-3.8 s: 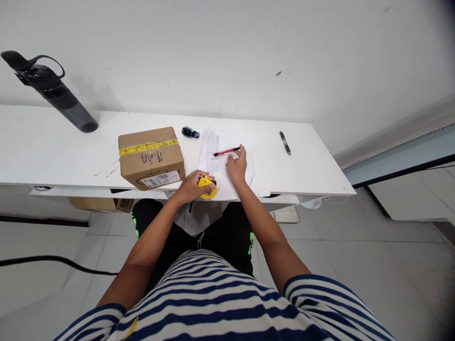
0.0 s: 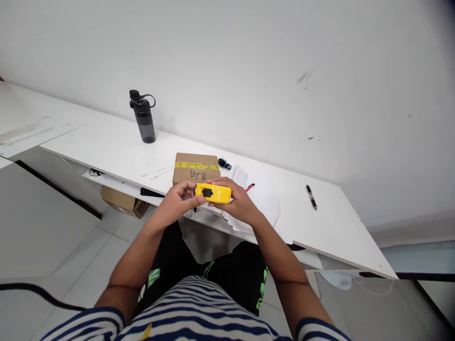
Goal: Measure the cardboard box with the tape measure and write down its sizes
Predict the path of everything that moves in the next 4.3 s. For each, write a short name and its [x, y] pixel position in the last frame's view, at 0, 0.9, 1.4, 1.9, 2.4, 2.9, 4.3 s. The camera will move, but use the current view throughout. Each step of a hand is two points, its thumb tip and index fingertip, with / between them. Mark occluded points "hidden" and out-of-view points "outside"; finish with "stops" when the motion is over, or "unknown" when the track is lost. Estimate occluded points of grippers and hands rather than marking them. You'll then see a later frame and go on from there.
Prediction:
yellow tape measure: [214, 193] [232, 163] [210, 197] [203, 188] [225, 168] [196, 151] [231, 161]
left hand: [208, 200]/[198, 193] [184, 161]/[175, 172] [195, 137]/[189, 143] [205, 151]/[196, 160] unknown
right hand: [209, 205]/[210, 185] [230, 169]/[232, 159] [202, 201]/[209, 181] [190, 192]/[200, 173] [222, 178]/[234, 160] [195, 158]/[196, 139] [230, 172]/[229, 153]

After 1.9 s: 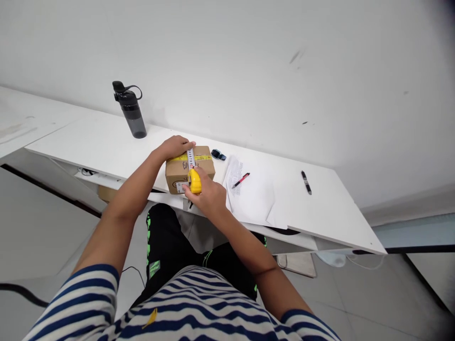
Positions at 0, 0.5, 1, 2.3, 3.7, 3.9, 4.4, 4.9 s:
cardboard box with yellow tape: [189, 169] [185, 169] [182, 170] [184, 167] [182, 158] stops
yellow tape measure: [195, 181] [216, 159] [185, 143] [222, 152] [214, 195] [228, 198] [227, 204] [226, 205]
red and black pen: [241, 180] [241, 180] [241, 180] [241, 180] [241, 180] [249, 176] [260, 174] [262, 187]
right hand: [182, 185]/[191, 165] [213, 170]/[225, 150] [184, 151]/[185, 131] [221, 163]/[219, 144] [227, 209]/[217, 181] [247, 177]/[241, 169] [255, 175]/[256, 161] [251, 176]/[238, 187]

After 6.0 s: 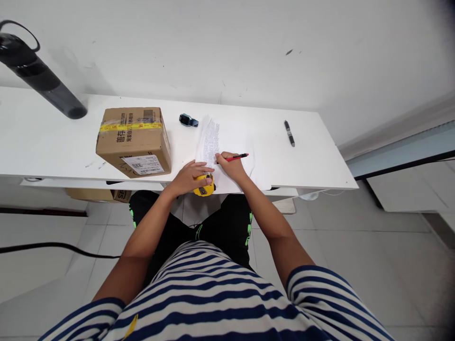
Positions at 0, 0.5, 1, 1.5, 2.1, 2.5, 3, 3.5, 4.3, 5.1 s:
cardboard box with yellow tape: [134, 141] [134, 141] [134, 141] [134, 141] [134, 141] [148, 158] [141, 149] [157, 152] [165, 156] [163, 149]
yellow tape measure: [204, 185] [204, 184] [203, 184] [203, 183] [149, 155] [97, 131] [178, 127] [142, 124] [142, 104] [178, 159]
red and black pen: [233, 158] [234, 158] [235, 157] [235, 157] [222, 165] [211, 171] stops
right hand: [215, 155]/[219, 165] [217, 155]/[221, 166] [218, 154]/[220, 165] [218, 154]/[220, 164] [141, 182]/[146, 140] [98, 145]/[91, 119] [179, 143]/[175, 117] [143, 139]/[136, 113] [132, 113]/[136, 92] [169, 166]/[174, 141]

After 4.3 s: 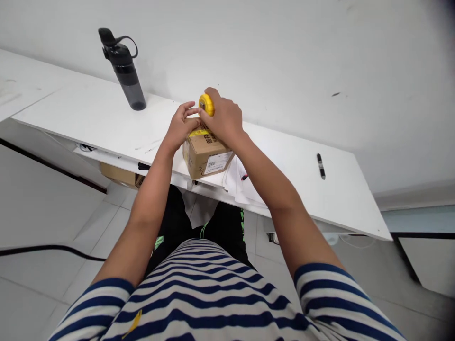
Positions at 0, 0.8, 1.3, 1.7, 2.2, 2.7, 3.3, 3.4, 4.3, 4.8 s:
cardboard box with yellow tape: [207, 152] [207, 146] [208, 147] [205, 151] [189, 145] [191, 149] [193, 155] [193, 156] [193, 149] [194, 149]
yellow tape measure: [206, 105] [228, 154] [229, 155] [219, 126] [222, 106] [182, 125] [175, 126] [176, 127] [232, 138] [234, 138]
left hand: [199, 119]/[195, 103] [195, 122]/[204, 118] [195, 124]/[204, 118] [193, 125]/[204, 117] [164, 131]/[167, 121] unknown
right hand: [198, 110]/[204, 95] [221, 157]/[228, 139] [221, 159]/[232, 134] [212, 128]/[220, 107] [217, 108]/[222, 89] [178, 132]/[177, 108] [176, 139]/[167, 116] [176, 139]/[167, 117] [230, 149]/[226, 131] [234, 150]/[228, 133]

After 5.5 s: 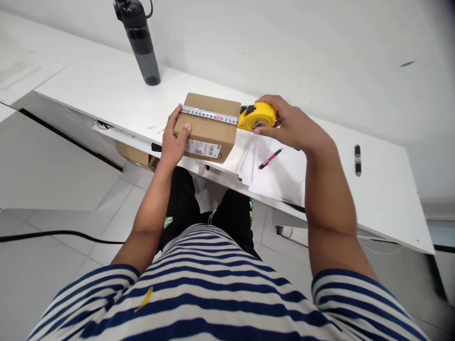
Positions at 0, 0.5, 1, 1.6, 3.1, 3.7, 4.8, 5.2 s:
yellow tape measure: [257, 117] [257, 117] [259, 118] [257, 117] [246, 135] [255, 123] [211, 143] [262, 184]
left hand: [188, 125]/[183, 105] [189, 126]/[183, 106] [188, 125]/[183, 106] [188, 125]/[182, 105] [188, 124]/[182, 105] [188, 124]/[182, 106] [213, 149]/[198, 120] [265, 193]/[271, 178]
right hand: [254, 132]/[252, 108] [254, 133]/[253, 108] [257, 132]/[252, 108] [254, 131]/[251, 110] [236, 146]/[246, 134] [250, 137]/[253, 117] [230, 149]/[215, 112] [279, 151]/[273, 144]

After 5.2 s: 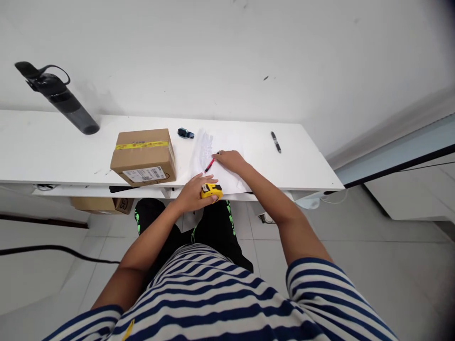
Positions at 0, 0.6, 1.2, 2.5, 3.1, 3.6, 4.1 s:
yellow tape measure: [211, 191] [205, 190] [206, 189] [206, 189] [206, 190] [204, 191] [168, 169]
red and black pen: [211, 163] [218, 167] [223, 165] [225, 164] [226, 164] [209, 160] hidden
left hand: [215, 198]/[216, 184] [209, 192]/[210, 180] [210, 193]/[211, 182] [210, 193]/[211, 181] [210, 193]/[211, 181] [208, 196]/[209, 184] [159, 190]/[150, 167]
right hand: [220, 159]/[215, 155] [206, 160]/[210, 164] [208, 162]/[211, 170] [210, 161]/[212, 170] [211, 161]/[213, 170] [215, 159]/[216, 151] [166, 187]/[173, 165]

